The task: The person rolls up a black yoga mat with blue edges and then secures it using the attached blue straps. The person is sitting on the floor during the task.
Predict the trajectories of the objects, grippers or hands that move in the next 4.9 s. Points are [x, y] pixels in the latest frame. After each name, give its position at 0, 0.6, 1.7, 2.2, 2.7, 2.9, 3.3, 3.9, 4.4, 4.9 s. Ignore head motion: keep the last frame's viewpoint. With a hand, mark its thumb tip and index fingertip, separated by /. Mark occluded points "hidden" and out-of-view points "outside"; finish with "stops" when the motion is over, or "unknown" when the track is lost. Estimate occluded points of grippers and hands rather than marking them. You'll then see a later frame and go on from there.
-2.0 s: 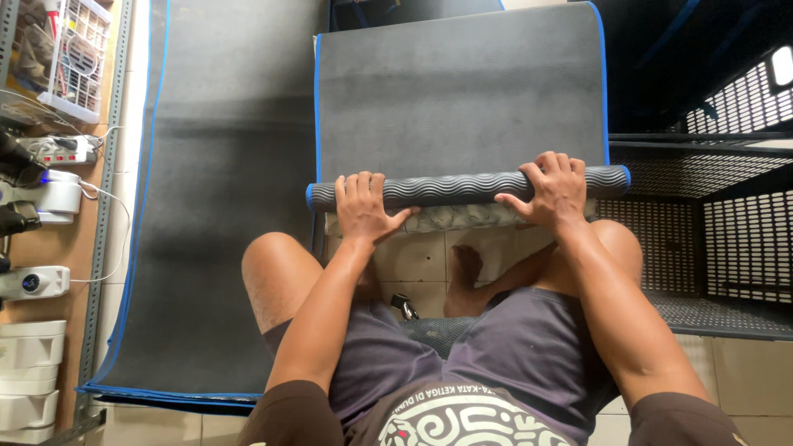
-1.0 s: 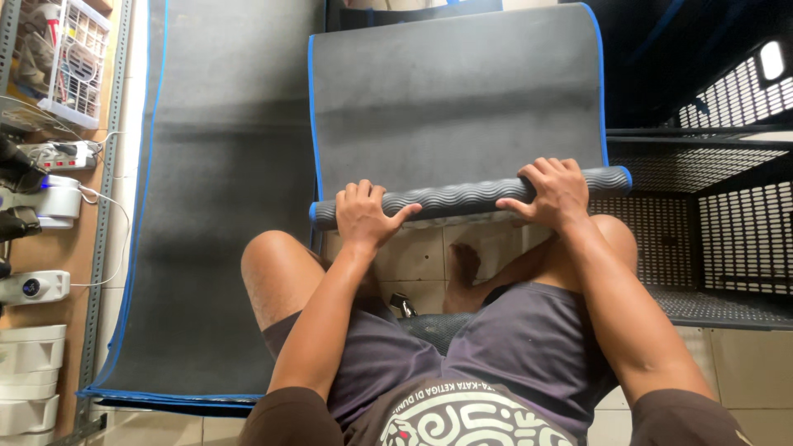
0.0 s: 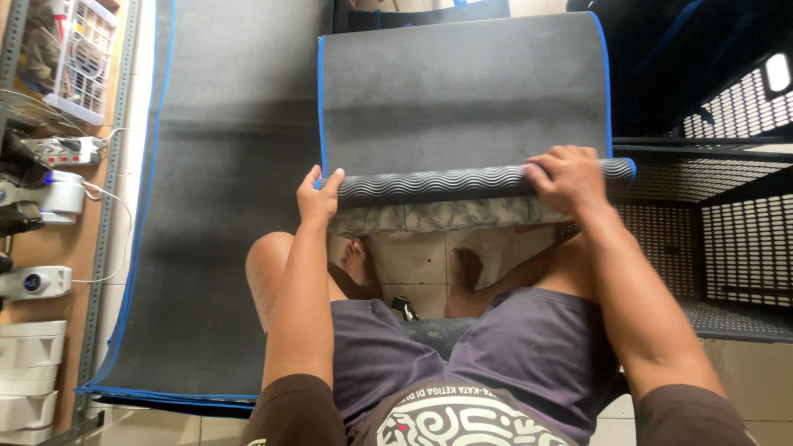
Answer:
left hand: [341, 173]/[318, 168] [331, 167]/[316, 186] [327, 171]/[305, 171] [325, 170]/[307, 168] [334, 183]/[310, 190] [334, 177]/[304, 166] [373, 190]/[343, 183] [387, 188]/[350, 170] [386, 174]/[350, 169] [382, 208]/[367, 159]
right hand: [526, 168]/[531, 165] [589, 151]/[607, 150] [581, 155]/[611, 157] [581, 157]/[608, 161] [573, 159]/[611, 165] [570, 157]/[591, 168] [568, 158]/[587, 175] [532, 185]/[570, 155] [534, 198]/[550, 149] [529, 194]/[554, 152]

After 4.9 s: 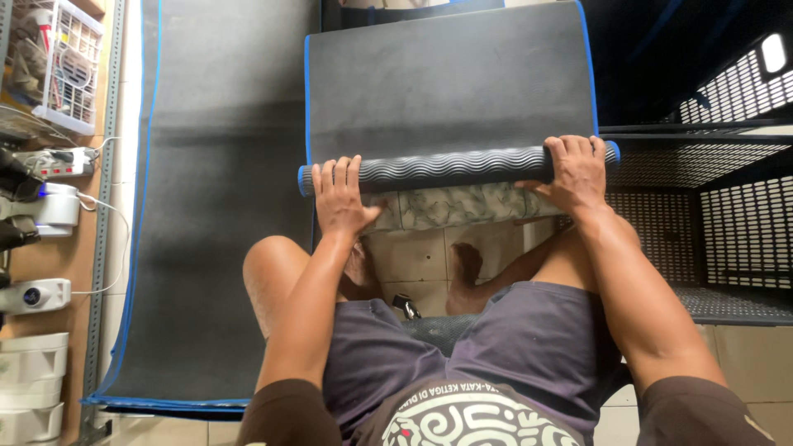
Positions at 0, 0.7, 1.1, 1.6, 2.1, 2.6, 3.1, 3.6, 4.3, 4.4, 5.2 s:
black yoga mat with blue edges and straps: [456, 165] [459, 195] [455, 192] [452, 185] [452, 179] [451, 172] [453, 169] [455, 184] stops
left hand: [376, 208]/[358, 159] [385, 219]/[360, 203] [383, 215]/[359, 194] [396, 215]/[369, 181] [404, 203]/[371, 177] [408, 210]/[390, 169] [410, 201]/[390, 162] [425, 208]/[391, 183] [424, 216]/[394, 184] [422, 215]/[394, 183] [430, 205]/[400, 172]
right hand: [524, 188]/[548, 145] [524, 201]/[545, 171] [521, 194]/[542, 170] [520, 169]/[535, 159] [491, 201]/[514, 159] [487, 190]/[504, 153] [479, 194]/[497, 150] [480, 203]/[495, 164] [477, 200]/[493, 169] [477, 199]/[494, 167] [476, 202]/[487, 160]

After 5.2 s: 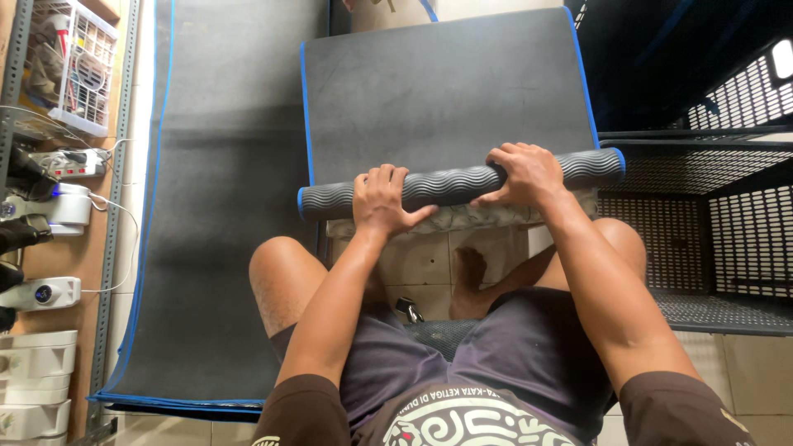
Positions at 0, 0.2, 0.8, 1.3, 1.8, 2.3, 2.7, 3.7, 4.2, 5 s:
black yoga mat with blue edges and straps: [458, 183] [458, 183] [456, 180] [454, 172] [453, 162] [452, 166] [452, 191] [452, 184] stops
left hand: [433, 209]/[404, 176] [431, 215]/[401, 178] [425, 211]/[403, 173] [423, 202]/[400, 169] [429, 192]/[404, 151] [430, 194]/[401, 161] [434, 207]/[397, 184] [427, 206]/[396, 173] [385, 214]/[354, 177] [380, 212]/[339, 175]
right hand: [480, 206]/[490, 164] [475, 204]/[489, 168] [476, 205]/[489, 161] [467, 197]/[484, 153] [469, 186]/[486, 143] [467, 189]/[488, 146] [465, 211]/[486, 178] [464, 208]/[488, 169] [486, 191]/[498, 160] [522, 196]/[554, 150]

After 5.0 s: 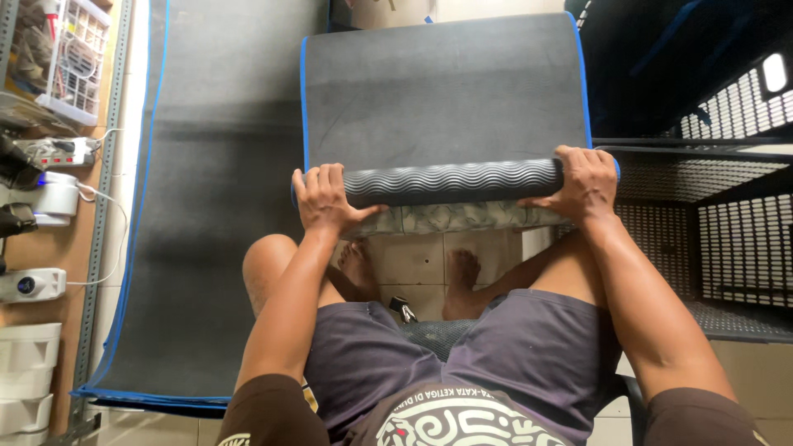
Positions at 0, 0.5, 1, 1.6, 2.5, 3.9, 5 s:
left hand: [381, 211]/[341, 172] [385, 199]/[341, 173] [382, 188]/[344, 175] [391, 207]/[346, 172] [386, 170]/[361, 160] [407, 219]/[372, 190] [410, 212]/[382, 171]
right hand: [522, 200]/[557, 155] [530, 198]/[559, 152] [532, 198]/[553, 170] [527, 195]/[549, 162] [508, 187]/[528, 147] [497, 210]/[517, 180] [489, 207]/[506, 165]

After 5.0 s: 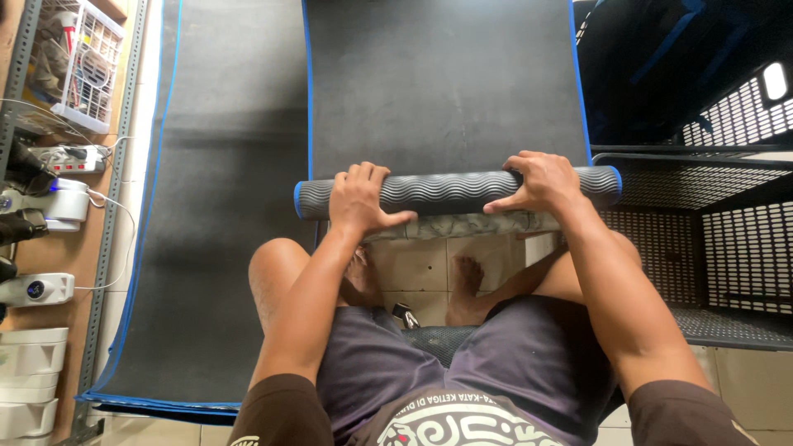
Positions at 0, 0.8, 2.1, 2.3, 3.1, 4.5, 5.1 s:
left hand: [412, 218]/[385, 178] [416, 211]/[393, 165] [417, 211]/[398, 171] [415, 214]/[406, 162] [420, 209]/[406, 162] [426, 227]/[419, 175] [432, 214]/[423, 163]
right hand: [491, 213]/[507, 172] [487, 212]/[498, 168] [482, 208]/[491, 162] [486, 212]/[488, 164] [476, 203]/[483, 166] [476, 220]/[480, 174] [474, 210]/[476, 162]

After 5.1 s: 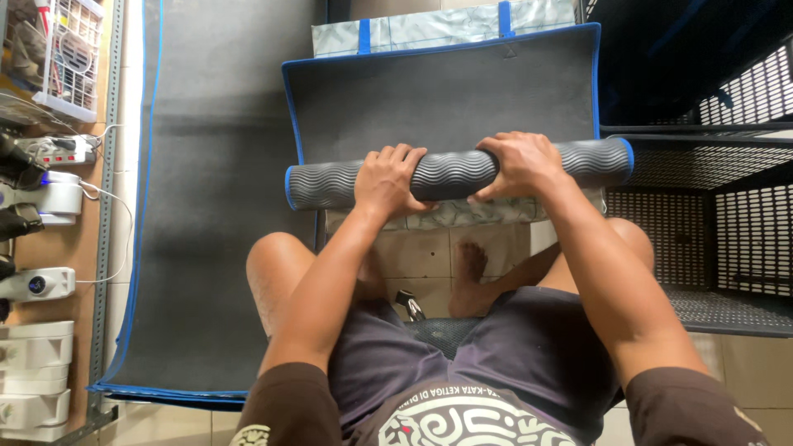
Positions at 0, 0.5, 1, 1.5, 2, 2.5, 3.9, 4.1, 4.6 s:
black yoga mat with blue edges and straps: [456, 171] [456, 163] [453, 182] [457, 191] [452, 176] [447, 161] [449, 122] [450, 125] [452, 155]
left hand: [432, 207]/[423, 153] [437, 195]/[423, 147] [443, 214]/[419, 167] [443, 226]/[426, 174] [445, 203]/[425, 160] [440, 194]/[423, 147] [453, 132]/[424, 107] [453, 146]/[426, 111] [436, 183]/[437, 140]
right hand: [477, 204]/[479, 151] [470, 194]/[481, 138] [467, 213]/[478, 156] [474, 219]/[479, 173] [465, 209]/[485, 154] [487, 191]/[500, 132] [474, 132]/[508, 78] [474, 144]/[520, 89] [519, 180]/[564, 100]

